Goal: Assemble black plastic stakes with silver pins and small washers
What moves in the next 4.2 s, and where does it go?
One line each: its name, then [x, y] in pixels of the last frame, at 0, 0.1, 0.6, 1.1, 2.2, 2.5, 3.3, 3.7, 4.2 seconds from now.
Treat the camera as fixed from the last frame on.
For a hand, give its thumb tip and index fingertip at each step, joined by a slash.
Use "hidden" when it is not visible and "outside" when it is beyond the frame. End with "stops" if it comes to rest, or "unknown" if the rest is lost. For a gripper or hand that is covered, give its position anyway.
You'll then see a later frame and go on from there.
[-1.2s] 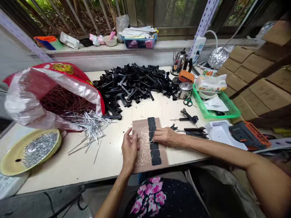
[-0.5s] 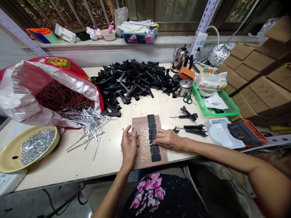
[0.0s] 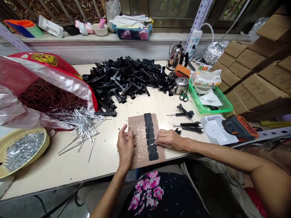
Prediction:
black plastic stake with silver pin: [157, 143] [157, 143] [165, 136] [182, 124] hidden hidden hidden hidden hidden
bunch of black plastic stakes: hidden hidden hidden hidden [118, 111] [125, 108] [115, 114] [111, 112] [114, 112]
left hand: [133, 131]/[127, 126] [133, 131]/[127, 126] [133, 130]/[126, 124] [132, 108]/[131, 107] [109, 106]/[114, 102] [123, 112]/[113, 97] [112, 105]/[117, 104] [114, 106]/[114, 106] [113, 106]/[114, 106]
right hand: [158, 147]/[157, 146] [157, 145]/[156, 145] [166, 136]/[165, 137] [144, 92]/[145, 92] [122, 109]/[120, 107] [124, 106]/[126, 110] unknown

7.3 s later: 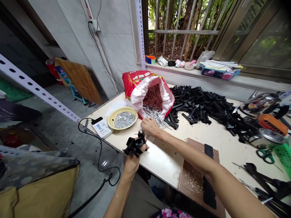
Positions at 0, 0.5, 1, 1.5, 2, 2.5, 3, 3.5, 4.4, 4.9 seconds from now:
bunch of black plastic stakes: [135, 146] [144, 141] [146, 142] [142, 139] [153, 137] [144, 134] [145, 135] [152, 136] [149, 137] [161, 138]
left hand: [147, 145]/[142, 139] [151, 143]/[148, 136] [154, 144]/[151, 139] [153, 142]/[149, 137] [158, 144]/[156, 139] [152, 140]/[150, 135] [155, 139]/[152, 136] [162, 142]/[158, 139] [160, 141]/[156, 139] [169, 143]/[165, 139]
right hand: [143, 125]/[143, 126] [157, 129]/[157, 129] [153, 133]/[147, 124] [155, 132]/[154, 132] [162, 120]/[163, 112] [163, 122]/[165, 126] [167, 128]/[167, 132] [165, 126]/[163, 128] unknown

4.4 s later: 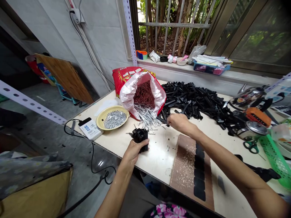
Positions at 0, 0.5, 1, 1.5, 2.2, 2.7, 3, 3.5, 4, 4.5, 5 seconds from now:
bunch of black plastic stakes: [140, 137] [152, 137] [153, 133] [163, 123] [163, 117] [162, 120] [161, 121] [147, 123] [141, 124] [158, 127] [165, 128]
left hand: [151, 141]/[147, 139] [160, 142]/[156, 138] [165, 139]/[160, 133] [164, 125]/[163, 124] [165, 121]/[164, 118] [164, 120]/[163, 118] [163, 124]/[160, 122] [157, 125]/[151, 121] [153, 124]/[149, 122] [165, 128]/[166, 128] [166, 128]/[164, 128]

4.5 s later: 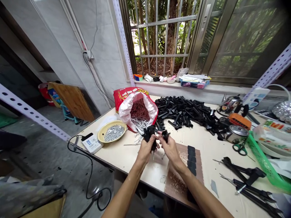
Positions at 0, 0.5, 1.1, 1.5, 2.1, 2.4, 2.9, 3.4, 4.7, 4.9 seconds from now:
bunch of black plastic stakes: [150, 135] [157, 137] [153, 141] [152, 148] [148, 140] [176, 133] hidden hidden hidden hidden
black plastic stake with silver pin: hidden hidden hidden hidden hidden hidden [198, 150] [185, 153] [184, 162] [187, 167]
left hand: [155, 135]/[157, 136] [157, 136]/[157, 136] [152, 133]/[151, 136] [149, 149]/[147, 148] [144, 145]/[145, 143] [168, 135]/[171, 133] [197, 144]/[199, 141] [180, 165]/[189, 155] [116, 127]/[116, 127] [114, 124]/[115, 127]
right hand: [160, 136]/[158, 135] [156, 135]/[155, 137] [162, 144]/[159, 133] [160, 153]/[155, 145] [163, 141]/[164, 143] [180, 139]/[178, 137] [194, 135]/[194, 140] [186, 139]/[188, 142] [179, 154]/[180, 156] [180, 155]/[182, 157]

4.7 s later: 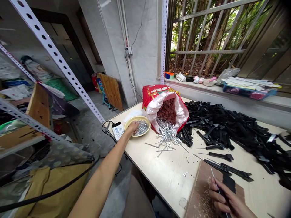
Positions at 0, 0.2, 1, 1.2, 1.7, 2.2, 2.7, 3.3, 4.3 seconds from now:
black plastic stake with silver pin: [222, 196] [227, 205] outside outside outside [255, 204] [212, 176] [205, 172] [220, 179]
handful of small silver washers: hidden [136, 127] hidden hidden hidden hidden [183, 167] stops
left hand: [142, 122]/[142, 121] [142, 118]/[141, 121] [184, 161]/[182, 161] [187, 163]/[184, 161] [190, 162]/[188, 161] [199, 159]/[196, 159] [193, 158]/[189, 156] [191, 158]/[187, 158] [207, 170]/[202, 172]
right hand: [216, 181]/[214, 183] [218, 184]/[218, 186] [251, 209]/[241, 203] [255, 210]/[243, 203] [255, 205]/[241, 199] [232, 188]/[224, 179] [201, 163]/[197, 160] [197, 163]/[196, 164] [211, 175]/[208, 175]

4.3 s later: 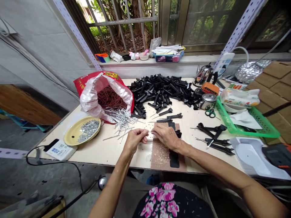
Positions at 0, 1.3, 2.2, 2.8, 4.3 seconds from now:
black plastic stake with silver pin: [155, 133] [179, 143] [214, 138] hidden hidden
black plastic stake with silver pin: [175, 116] [175, 116] [175, 116] [171, 117] [154, 128]
left hand: [150, 131]/[150, 135] [161, 136]/[162, 131] [158, 138]/[161, 133] [140, 134]/[141, 133] [144, 128]/[143, 129]
right hand: [154, 133]/[154, 134] [177, 144]/[177, 147] unknown

